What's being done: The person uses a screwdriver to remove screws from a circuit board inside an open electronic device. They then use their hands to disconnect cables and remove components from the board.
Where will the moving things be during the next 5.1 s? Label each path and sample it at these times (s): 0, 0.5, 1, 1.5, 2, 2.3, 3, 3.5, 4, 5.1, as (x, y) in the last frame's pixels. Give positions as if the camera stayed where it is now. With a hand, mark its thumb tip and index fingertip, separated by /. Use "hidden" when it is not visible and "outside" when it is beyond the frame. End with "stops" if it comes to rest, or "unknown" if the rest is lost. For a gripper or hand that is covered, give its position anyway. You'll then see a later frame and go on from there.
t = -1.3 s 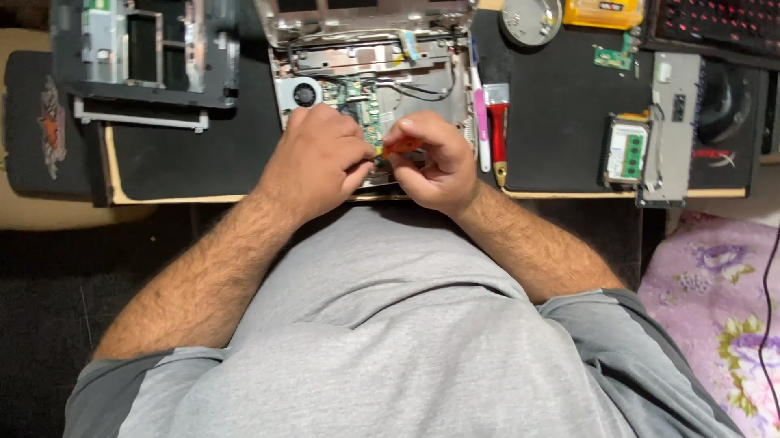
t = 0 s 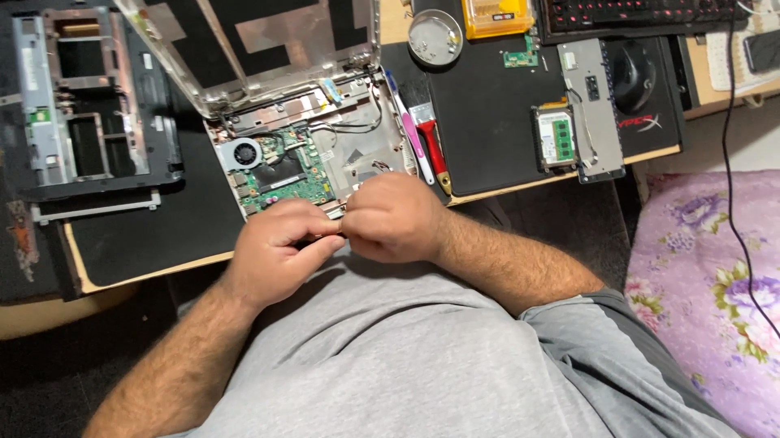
small orange-handled screwdriver: hidden (571, 63) (544, 69) (554, 65) hidden hidden hidden (415, 182) (248, 152) (238, 157)
left hand: (339, 237)/(341, 230) (254, 207)/(253, 219) (269, 211)/(265, 221) (273, 212)/(268, 217) (281, 210)/(266, 194) (282, 221)/(271, 199) (281, 212)/(267, 200) (273, 211)/(264, 191) (239, 196)/(214, 157) (240, 203)/(223, 161)
right hand: (344, 235)/(340, 227) (561, 66)/(556, 63) (539, 76)/(534, 75) (547, 69)/(542, 67) (426, 179)/(421, 168) (399, 186)/(401, 183) (399, 183)/(401, 181) (397, 178)/(394, 172) (243, 162)/(226, 148) (237, 162)/(226, 149)

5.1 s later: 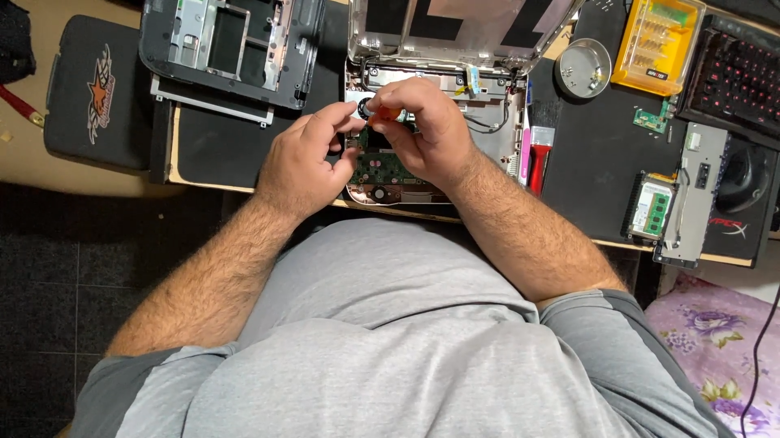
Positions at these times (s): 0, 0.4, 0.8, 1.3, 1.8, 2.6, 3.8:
left hand: (349, 154)/(354, 108) (351, 155)/(354, 106) (352, 153)/(355, 106) (354, 150)/(357, 108) (373, 124)/(376, 125) (385, 121)/(377, 113) (388, 119)/(362, 124)
right hand: (378, 116)/(383, 102) (378, 117)/(381, 105) (374, 119)/(377, 102) (364, 115)/(364, 95) (382, 123)/(359, 114) (370, 113)/(351, 106) (367, 125)/(353, 112)

